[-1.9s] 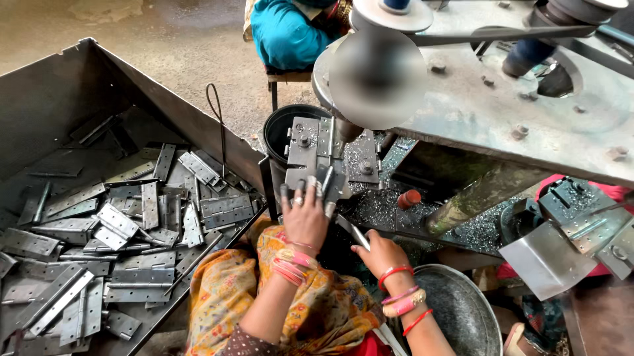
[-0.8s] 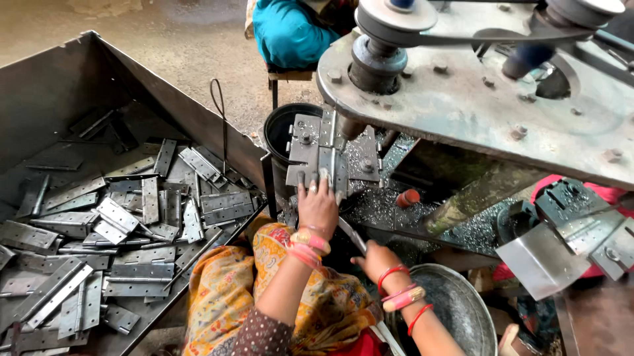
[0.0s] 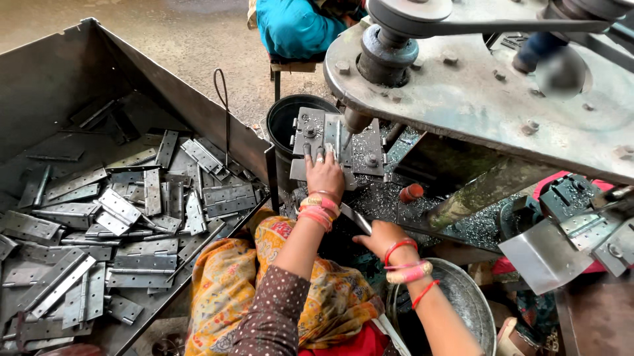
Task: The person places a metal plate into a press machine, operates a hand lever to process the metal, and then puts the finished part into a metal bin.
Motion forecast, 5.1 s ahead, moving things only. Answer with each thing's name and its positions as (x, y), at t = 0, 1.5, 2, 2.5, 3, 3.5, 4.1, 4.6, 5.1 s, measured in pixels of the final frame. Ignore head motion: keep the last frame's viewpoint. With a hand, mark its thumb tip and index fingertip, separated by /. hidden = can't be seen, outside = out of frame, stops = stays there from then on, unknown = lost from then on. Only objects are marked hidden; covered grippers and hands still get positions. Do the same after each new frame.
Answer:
metal hand lever: (355, 218) (354, 232) (362, 221) (362, 221) (362, 221) (354, 221) (355, 218) (354, 232) (356, 228)
steel hinge: (338, 140) (337, 136) (348, 178) (316, 164) (337, 161) (336, 162) (336, 157) (335, 156) (338, 133)
left hand: (335, 168)/(331, 161) (329, 161)/(328, 160) (339, 197)/(339, 184) (334, 169)/(325, 152) (340, 180)/(332, 171) (335, 183)/(330, 176) (337, 179)/(329, 172) (335, 180)/(330, 169) (336, 171)/(334, 165)
right hand: (357, 244)/(375, 243) (353, 249)/(370, 248) (378, 204)/(393, 196) (369, 212)/(385, 205) (361, 223)/(375, 220) (355, 238)/(371, 236) (359, 238)/(374, 234) (356, 253)/(372, 248) (356, 255)/(373, 249)

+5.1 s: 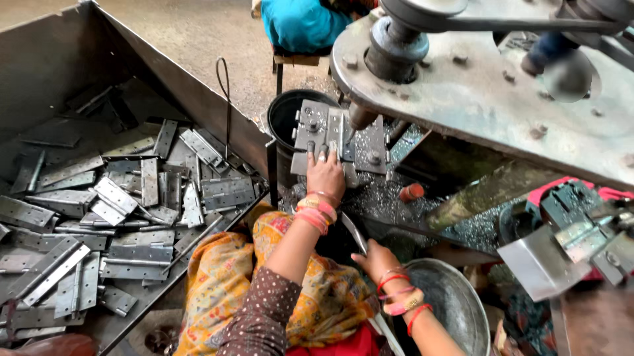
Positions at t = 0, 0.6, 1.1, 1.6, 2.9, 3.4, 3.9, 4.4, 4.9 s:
metal hand lever: (355, 232) (359, 237) (366, 230) (366, 228) (368, 228) (369, 227) (370, 228) (360, 229) (361, 223)
steel hinge: (191, 205) (191, 205) (198, 199) (196, 202) (216, 194) (219, 192) (223, 202) (302, 166) (348, 172)
left hand: (337, 174)/(335, 169) (338, 168)/(336, 163) (208, 205)/(198, 200) (209, 210)/(198, 203) (223, 209)/(219, 205) (240, 201)/(226, 195) (214, 211)/(203, 201) (282, 170)/(280, 158) (349, 197)/(338, 186)
right hand: (353, 259)/(371, 254) (359, 260)/(379, 257) (370, 247)/(392, 251) (370, 245)/(392, 249) (371, 246)/(393, 249) (373, 248)/(394, 248) (373, 248)/(393, 250) (360, 250)/(379, 249) (355, 245)/(374, 241)

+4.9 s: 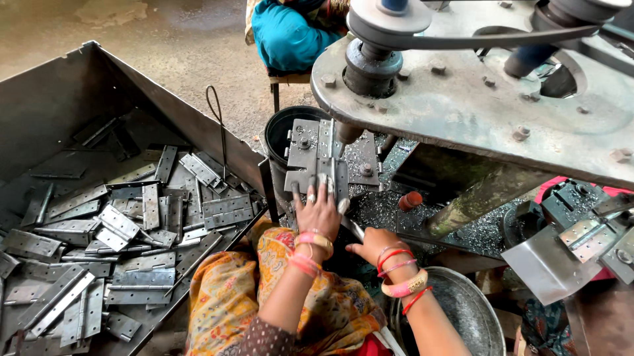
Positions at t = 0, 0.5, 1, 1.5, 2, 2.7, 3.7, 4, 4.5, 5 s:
metal hand lever: (353, 227) (351, 228) (353, 231) (354, 232) (351, 243) (349, 235) (358, 232) (358, 232) (358, 232) (351, 239)
steel hinge: (332, 178) (330, 169) (331, 173) (330, 157) (330, 158) (329, 146) (336, 198) (333, 164) (326, 180) (331, 172)
left hand: (339, 203)/(328, 192) (335, 193)/(327, 182) (331, 200)/(327, 187) (330, 182)/(325, 172) (328, 187)/(325, 178) (329, 176)/(327, 166) (333, 216)/(333, 204) (338, 176)/(334, 172) (339, 206)/(317, 186) (331, 191)/(327, 179)
right hand: (349, 250)/(369, 244) (350, 250)/(370, 248) (353, 251)/(372, 248) (354, 259)/(372, 252) (351, 264)/(370, 261) (350, 258)/(369, 253) (370, 214)/(389, 204) (370, 214)/(390, 204) (369, 212)/(387, 204) (347, 257)/(371, 235)

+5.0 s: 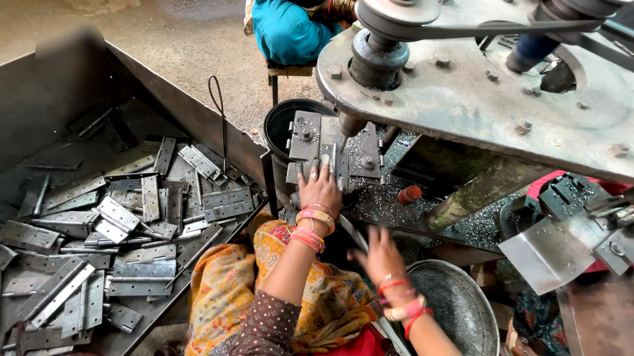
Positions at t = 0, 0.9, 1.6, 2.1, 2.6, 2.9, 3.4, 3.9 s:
metal hand lever: (353, 232) (353, 231) (352, 226) (367, 242) (364, 227) (366, 226) (355, 226) (358, 230)
steel hinge: (334, 166) (331, 157) (332, 140) (336, 136) stops
steel hinge: hidden hidden hidden hidden (156, 198) (163, 201) (202, 188) (331, 179)
left hand: (333, 186)/(329, 173) (331, 183)/(328, 173) (330, 173)/(327, 166) (320, 185)/(317, 175) (182, 199)/(156, 189) (184, 208)/(166, 200) (208, 195)/(201, 183) (343, 208)/(335, 196)
right hand: (348, 251)/(372, 229) (352, 252)/(370, 244) (352, 249)/(372, 247) (366, 253)/(384, 255) (384, 237)/(397, 227) (385, 237)/(398, 227) (366, 238)/(378, 231) (358, 240)/(371, 233)

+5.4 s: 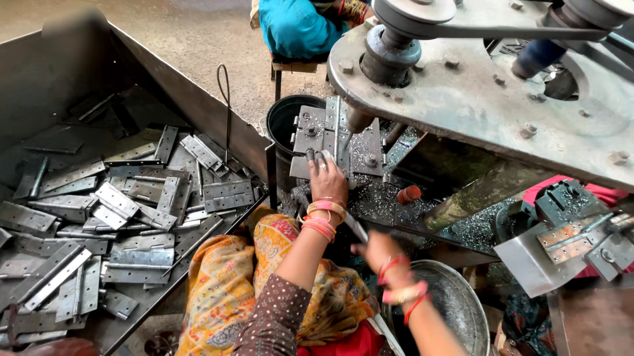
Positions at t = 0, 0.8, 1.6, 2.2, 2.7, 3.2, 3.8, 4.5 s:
metal hand lever: (356, 227) (352, 234) (357, 226) (357, 226) (357, 226) (351, 239) (349, 233) (350, 227)
steel hinge: (336, 151) (337, 138) (336, 153) (336, 155) (338, 179) (337, 163) (332, 157) (334, 154)
left hand: (336, 173)/(329, 163) (334, 174)/(332, 167) (332, 189)/(329, 185) (341, 169)/(338, 166) (345, 197)/(332, 182) (334, 188)/(332, 176) (328, 181)/(324, 172) (329, 181)/(327, 175)
right hand: (350, 247)/(369, 244) (349, 260)/(367, 254) (363, 216)/(381, 208) (372, 209)/(390, 201) (370, 212)/(383, 207) (352, 267)/(368, 256) (350, 257)/(366, 252) (350, 249)/(369, 245)

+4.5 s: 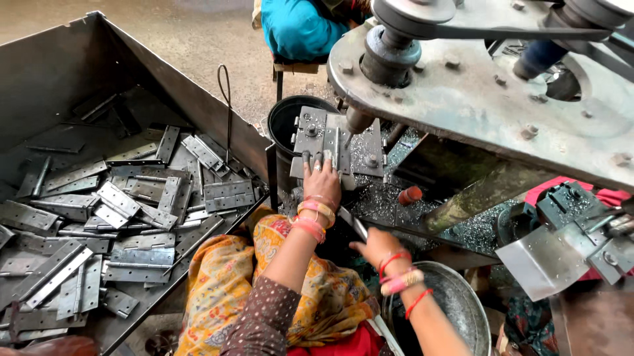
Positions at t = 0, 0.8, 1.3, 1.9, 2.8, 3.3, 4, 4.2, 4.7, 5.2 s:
metal hand lever: (353, 223) (354, 236) (367, 220) (375, 222) (360, 220) (361, 219) (364, 223) (362, 223) (358, 238) (358, 231)
steel hinge: (337, 149) (341, 129) (348, 131) (348, 131) (348, 131) (348, 131) (348, 131) (347, 125) (347, 123) (345, 113)
steel hinge: (119, 200) (119, 200) (119, 200) (114, 201) (319, 162) (350, 169) (362, 172) (358, 167) (353, 162) (348, 147)
left hand: (332, 177)/(330, 171) (334, 159)/(333, 156) (271, 183)/(265, 172) (179, 207)/(164, 198) (333, 193)/(333, 185) (339, 208)/(342, 193) (347, 203)/(354, 187) (353, 190)/(338, 177) (337, 186)/(336, 176) (339, 172)/(334, 164)
right hand: (353, 245)/(372, 241) (353, 257)/(371, 252) (380, 228)/(393, 222) (396, 233)/(409, 221) (370, 229)/(378, 224) (368, 227)/(376, 223) (367, 231)/(375, 226) (367, 232)/(374, 226) (357, 255)/(373, 251) (357, 255)/(371, 245)

